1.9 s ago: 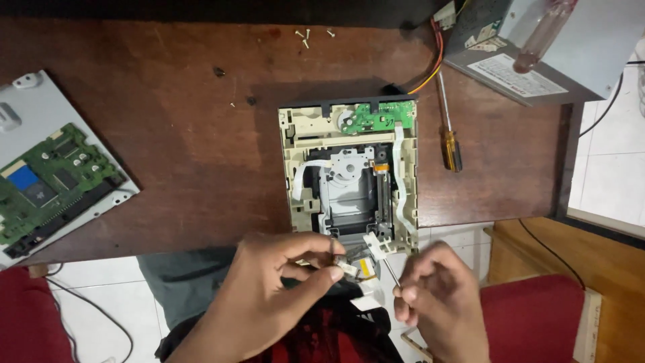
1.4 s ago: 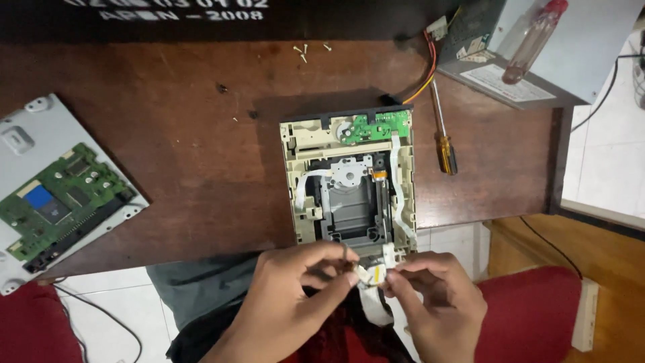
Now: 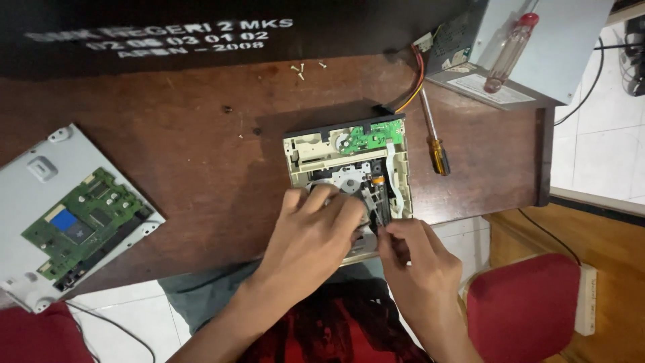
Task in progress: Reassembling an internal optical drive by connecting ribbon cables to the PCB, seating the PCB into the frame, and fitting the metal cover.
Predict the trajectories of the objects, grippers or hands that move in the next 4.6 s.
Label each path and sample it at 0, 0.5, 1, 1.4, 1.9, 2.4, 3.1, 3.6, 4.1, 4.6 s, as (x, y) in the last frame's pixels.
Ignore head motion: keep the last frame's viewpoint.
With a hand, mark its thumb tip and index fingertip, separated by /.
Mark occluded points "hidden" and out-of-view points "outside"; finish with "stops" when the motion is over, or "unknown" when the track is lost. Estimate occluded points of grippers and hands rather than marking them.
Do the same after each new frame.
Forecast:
left hand: (335, 222)/(346, 222) (347, 223)/(344, 218) (341, 218)/(348, 215) (348, 213)/(350, 209) (347, 209)/(347, 217) (345, 198)/(350, 214) (348, 216)/(346, 231) (342, 218)/(345, 229) (346, 214)/(349, 226) (341, 212)/(350, 221)
right hand: (384, 231)/(387, 236) (386, 233)/(383, 231) (404, 246)/(410, 246) (388, 236)/(386, 212) (377, 240)/(383, 217) (381, 239)/(387, 229) (379, 244)/(382, 243) (379, 243)/(381, 243) (377, 238)/(382, 236) (372, 236)/(390, 218)

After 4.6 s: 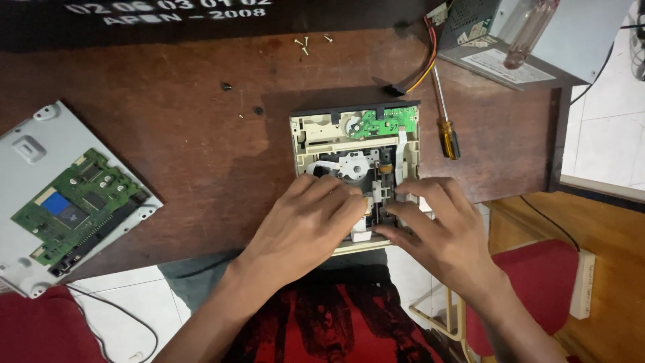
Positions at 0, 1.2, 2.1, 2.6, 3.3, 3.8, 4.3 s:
laser pickup assembly with ribbon cable: (369, 204) (373, 189) (371, 194) (373, 191) (366, 193) (355, 193) (355, 190)
left hand: (341, 201)/(350, 212) (346, 199)/(354, 208) (340, 198)/(353, 206) (333, 193)/(346, 205) (344, 192)/(350, 195) (341, 202)/(330, 210) (330, 210)/(329, 168)
right hand: (374, 227)/(392, 209) (376, 212)/(388, 180) (372, 221)/(378, 183) (378, 226)/(385, 180) (378, 206)/(383, 175) (367, 203)/(367, 181) (366, 206)/(360, 178)

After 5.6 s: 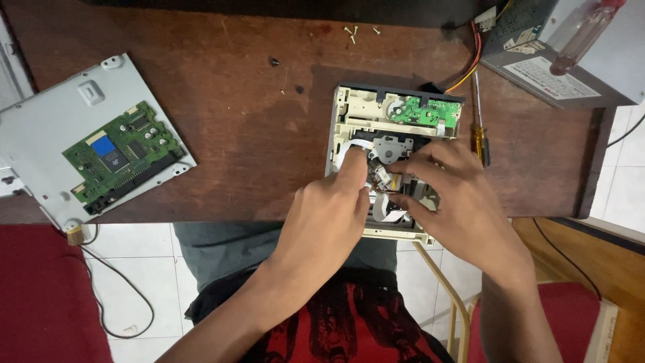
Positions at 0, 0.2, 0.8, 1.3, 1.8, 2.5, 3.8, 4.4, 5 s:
left hand: (355, 189)/(359, 173) (355, 188)/(363, 172) (361, 184)/(365, 169) (374, 205)/(371, 194) (368, 220)/(377, 204) (376, 222)/(383, 198) (337, 219)/(360, 208) (341, 222)/(364, 213) (341, 214)/(370, 189)

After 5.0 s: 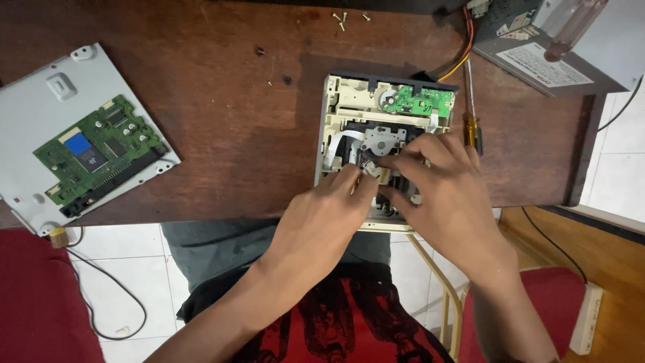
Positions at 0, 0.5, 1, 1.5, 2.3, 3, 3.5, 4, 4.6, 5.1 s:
yellow-handled screwdriver: (471, 115) (471, 115) (471, 115) (471, 115) (471, 115) (494, 162) (550, 178) (314, 128) (275, 92) (326, 287)
small black plastic clip: (286, 80) (286, 80) (286, 80) (286, 80) (286, 80) (286, 80) (281, 82) (208, 180) (200, 238) (255, 276)
tiny silver screw: (269, 83) (269, 83) (269, 83) (269, 83) (269, 83) (269, 83) (269, 83) (269, 83) (264, 173) (258, 280)
left hand: (334, 210)/(363, 184) (326, 217)/(343, 213) (339, 204)/(347, 201) (347, 202)/(358, 196) (332, 220)/(339, 214) (266, 95)/(273, 68) (272, 86)/(281, 77) (192, 190)/(198, 166) (187, 244)/(197, 236) (239, 287)/(240, 277)
right hand: (392, 189)/(385, 160) (389, 183)/(385, 160) (394, 207)/(397, 178) (395, 201)/(410, 159) (400, 209)/(415, 158) (490, 176)/(489, 182) (529, 197)/(539, 183) (310, 114)/(298, 95) (284, 93)/(288, 95) (263, 278)/(262, 272)

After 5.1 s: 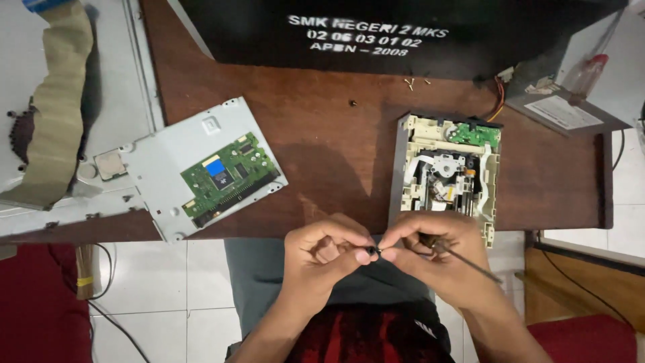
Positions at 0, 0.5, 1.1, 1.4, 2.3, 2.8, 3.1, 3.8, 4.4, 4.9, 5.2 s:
yellow-handled screwdriver: (441, 247) (462, 280) (463, 288) (456, 298) (403, 285) (378, 279) (379, 271) (420, 215) (450, 173) (445, 175) hidden
small black plastic clip: (372, 250) (393, 259) (400, 266) (404, 271) (419, 289) (427, 299) (425, 301) (488, 246) (474, 228) (456, 236) (426, 225)
tiny silver screw: (379, 249) (400, 261) (408, 267) (411, 272) (425, 286) (433, 295) hidden hidden hidden hidden hidden
left hand: (368, 252)/(367, 244) (394, 261)/(390, 253) (402, 270)/(398, 256) (403, 269)/(400, 254) outside (416, 288)/(385, 283) (425, 294)/(390, 272) (437, 204)/(444, 179) (430, 207)/(457, 161) (441, 182)/(451, 167) (365, 220)/(337, 236)
right hand: (379, 250)/(379, 245) (401, 269)/(403, 253) (410, 270)/(407, 260) (411, 276)/(410, 264) (396, 290)/(420, 304) (424, 296)/(433, 291) (426, 294)/(436, 291) (489, 242)/(495, 241) (474, 227)/(479, 226) (457, 239)/(465, 226) (436, 233)/(440, 226)

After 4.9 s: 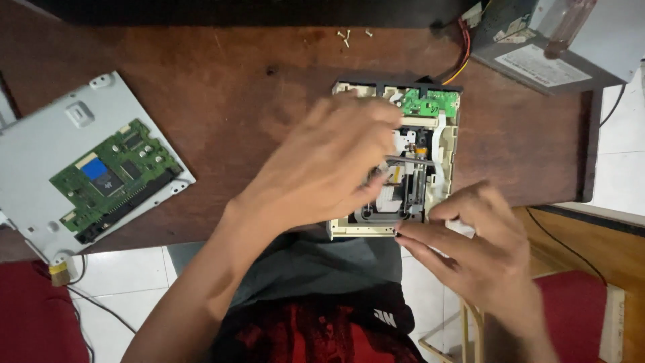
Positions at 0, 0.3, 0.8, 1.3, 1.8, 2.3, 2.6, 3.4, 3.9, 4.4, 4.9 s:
yellow-handled screwdriver: (385, 159) hidden hidden hidden (330, 277) (348, 245) (352, 253) (423, 273) (468, 285) (459, 257) (425, 240)
small black plastic clip: (397, 233) (367, 218) (360, 210) (360, 211) (360, 213) hidden hidden hidden hidden hidden hidden
left hand: (378, 170)/(381, 155) (277, 227)/(236, 253) (285, 256)/(253, 273) (291, 258)/(257, 277) (347, 264)/(320, 276) (360, 236)/(344, 242) (361, 245)/(349, 244) (361, 221)/(371, 213) (366, 220)/(378, 212) (370, 226)/(372, 194) (371, 224)/(373, 189)
right hand: (395, 240)/(403, 225) (375, 229)/(379, 222) (369, 222)/(368, 215) (370, 225)/(364, 214) (367, 222)/(375, 217) (380, 223)/(374, 205) (358, 279)/(365, 252) outside/(452, 339) (456, 289)/(475, 281) (482, 273)/(479, 248) (443, 255)/(438, 239)

